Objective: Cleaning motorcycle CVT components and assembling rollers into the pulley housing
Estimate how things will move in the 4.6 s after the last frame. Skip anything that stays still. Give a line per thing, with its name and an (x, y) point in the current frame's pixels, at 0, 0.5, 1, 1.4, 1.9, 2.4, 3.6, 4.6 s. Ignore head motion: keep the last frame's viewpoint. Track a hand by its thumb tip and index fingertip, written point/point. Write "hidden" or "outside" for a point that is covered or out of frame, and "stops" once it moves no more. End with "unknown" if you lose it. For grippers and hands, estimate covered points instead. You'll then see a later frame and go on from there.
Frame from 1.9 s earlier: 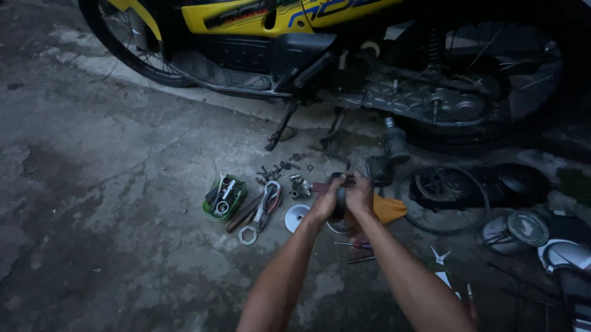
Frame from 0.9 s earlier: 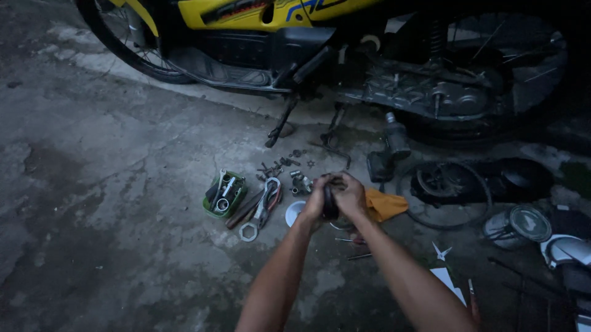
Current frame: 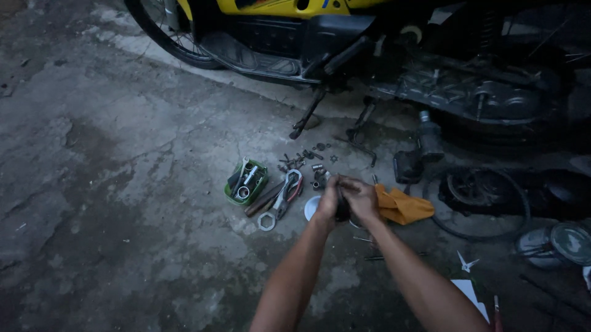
dark metal clutch bell: (341, 201) (336, 200) (336, 198) (330, 192) (340, 195) (340, 192) (343, 215) (341, 200)
orange cloth: (403, 207) (403, 207) (403, 207) (403, 207) (392, 198) (397, 199) (419, 228) (393, 207)
left hand: (349, 170)/(352, 179) (342, 175)/(343, 179) (342, 176)/(343, 177) (336, 170)/(334, 169) (349, 176)/(345, 183) (343, 171)/(347, 178) (341, 203)/(342, 202) (340, 177)/(344, 179)
right hand: (341, 186)/(340, 184) (344, 204)/(341, 201) (341, 210)/(341, 204) (341, 206)/(334, 207) (342, 208)/(343, 203) (343, 186)/(343, 176) (345, 214)/(341, 201) (349, 196)/(347, 186)

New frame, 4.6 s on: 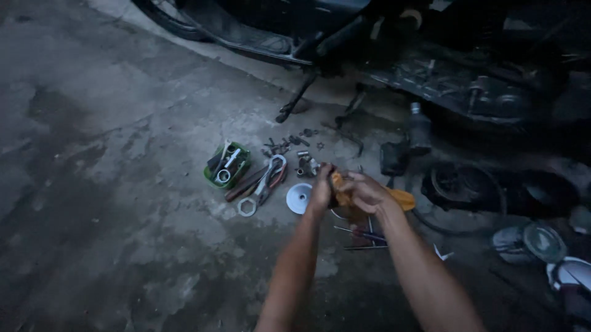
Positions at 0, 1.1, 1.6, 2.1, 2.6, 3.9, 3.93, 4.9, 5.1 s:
dark metal clutch bell: (331, 187) (325, 172) (323, 166) (313, 164) (312, 165) (264, 201) (264, 201) (288, 163) (309, 157)
orange cloth: (383, 196) (376, 193) (373, 195) (388, 197) (404, 194) stops
left hand: (331, 164)/(335, 166) (328, 165)/(330, 171) (322, 157)/(329, 165) (304, 149)/(315, 156) (303, 152)/(313, 157) (254, 204)/(250, 201) (253, 208)/(249, 203) (281, 170)/(280, 166) (294, 169)/(293, 160)
right hand: (338, 183)/(337, 173) (346, 194)/(343, 197) (406, 176)/(408, 177) (410, 183)/(416, 190) (329, 173)/(330, 172) (284, 189)/(288, 182) (282, 187)/(286, 180) (311, 142)/(300, 146) (328, 138)/(314, 142)

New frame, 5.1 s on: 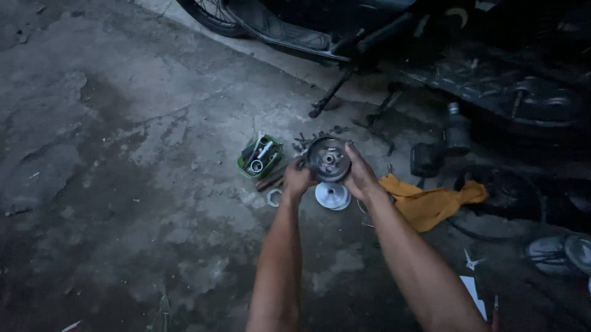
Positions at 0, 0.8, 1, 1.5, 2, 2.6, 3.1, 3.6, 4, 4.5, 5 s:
dark metal clutch bell: (329, 160) (368, 157) (374, 154) (349, 157) (339, 153) stops
orange cloth: (428, 204) (428, 204) (428, 204) (428, 204) (428, 204) (384, 208) (377, 202) (374, 187) (387, 155) (365, 151) (326, 152)
left hand: (312, 170)/(311, 161) (316, 159)/(316, 161) (304, 162)/(304, 163) (305, 172)/(305, 173) (319, 177)/(319, 181) (354, 176)/(353, 177) (354, 183)/(353, 184) (356, 178)/(354, 181) (362, 171)/(360, 175) (354, 147)/(350, 151) (332, 149)/(326, 149)
right hand: (348, 141)/(333, 144) (381, 157)/(378, 164) (380, 157)/(383, 164) (367, 171)/(369, 173) (376, 173)/(377, 173) (397, 217)/(405, 207) (364, 219)/(366, 214) (396, 183)/(395, 183) (416, 145)/(412, 141) (355, 158)/(354, 157) (338, 143)/(341, 145)

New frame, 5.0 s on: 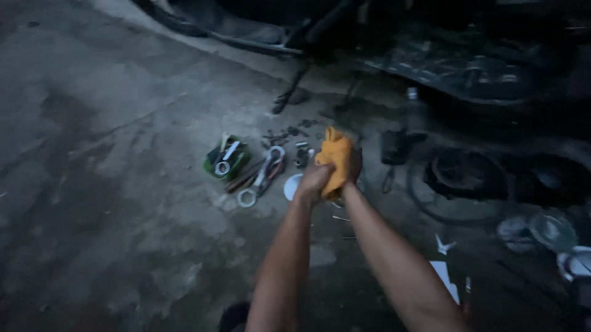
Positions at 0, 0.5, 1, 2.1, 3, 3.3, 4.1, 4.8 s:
orange cloth: (334, 160) (269, 157) (259, 154) (281, 154) (285, 152) (271, 154) (265, 149) (260, 147)
left hand: (342, 157)/(335, 156) (267, 151)/(261, 165) (263, 152)/(260, 149) (292, 151)/(289, 149) (285, 158)/(273, 160) (280, 153)/(274, 152) (274, 149)/(271, 151) (249, 137)/(271, 146)
right hand: (345, 148)/(349, 150) (282, 160)/(287, 155) (264, 167)/(268, 156) (284, 170)/(283, 163) (289, 180)/(285, 173) (274, 180)/(272, 168) (276, 177)/(281, 173) (270, 143)/(279, 130)

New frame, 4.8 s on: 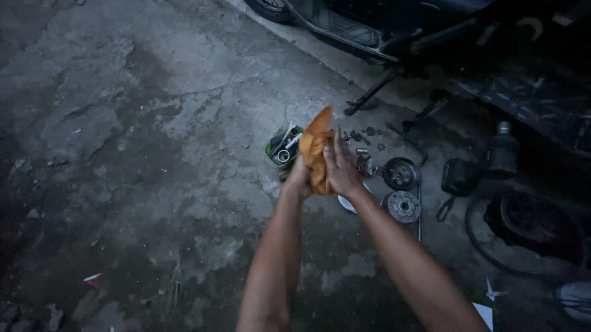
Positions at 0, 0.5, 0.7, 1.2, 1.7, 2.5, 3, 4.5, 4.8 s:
orange cloth: (318, 150) (324, 156) (325, 157) (329, 156) (326, 161) (319, 160) (288, 174) (299, 208) (301, 206)
silver variator pulley housing: (349, 201) (349, 201) (349, 201) (349, 201) (349, 201) (349, 201) (349, 201) (374, 165) (405, 171)
left hand: (304, 137)/(321, 148) (325, 157)/(321, 155) (324, 155)/(320, 157) (336, 151)/(333, 146) (305, 141)/(320, 148) (294, 147)/(318, 151) (272, 159)/(269, 161) (320, 201)/(315, 194) (321, 198)/(316, 194)
right hand: (326, 147)/(334, 134) (327, 160)/(322, 167) (325, 160)/(324, 159) (343, 140)/(334, 137) (319, 154)/(329, 149) (319, 169)/(327, 164) (292, 177)/(303, 171) (362, 177)/(387, 171) (391, 174)/(416, 176)

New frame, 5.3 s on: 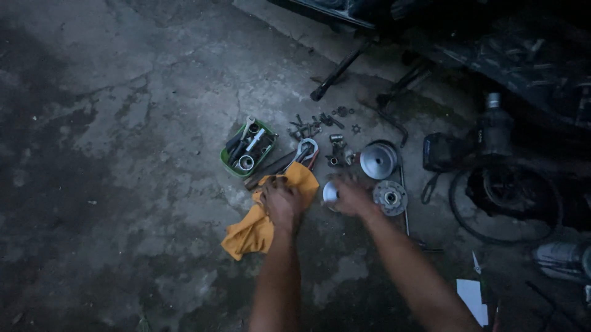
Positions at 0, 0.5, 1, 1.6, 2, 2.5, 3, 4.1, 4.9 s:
orange cloth: (268, 212) (272, 207) (281, 201) (279, 196) (298, 189) (314, 195) (335, 205) (320, 198) (326, 199)
silver finned pulley face: (333, 193) (343, 187) (344, 160) (322, 165) (317, 156) (310, 144) (318, 134) hidden (344, 159)
left hand: (290, 189)/(286, 182) (312, 201)/(308, 186) (316, 196)/(317, 185) (285, 147)/(289, 147) (294, 147)/(286, 142) (300, 151)/(303, 154) (327, 141)/(323, 121) (330, 141)/(324, 128) (310, 140)/(314, 139)
right hand: (326, 200)/(330, 177) (336, 205)/(347, 170) (332, 171)/(354, 148) (312, 182)/(328, 152) (303, 176)/(311, 130) (295, 137)/(305, 119) (310, 95)/(309, 96) (335, 110)/(314, 128) (341, 125)/(320, 148)

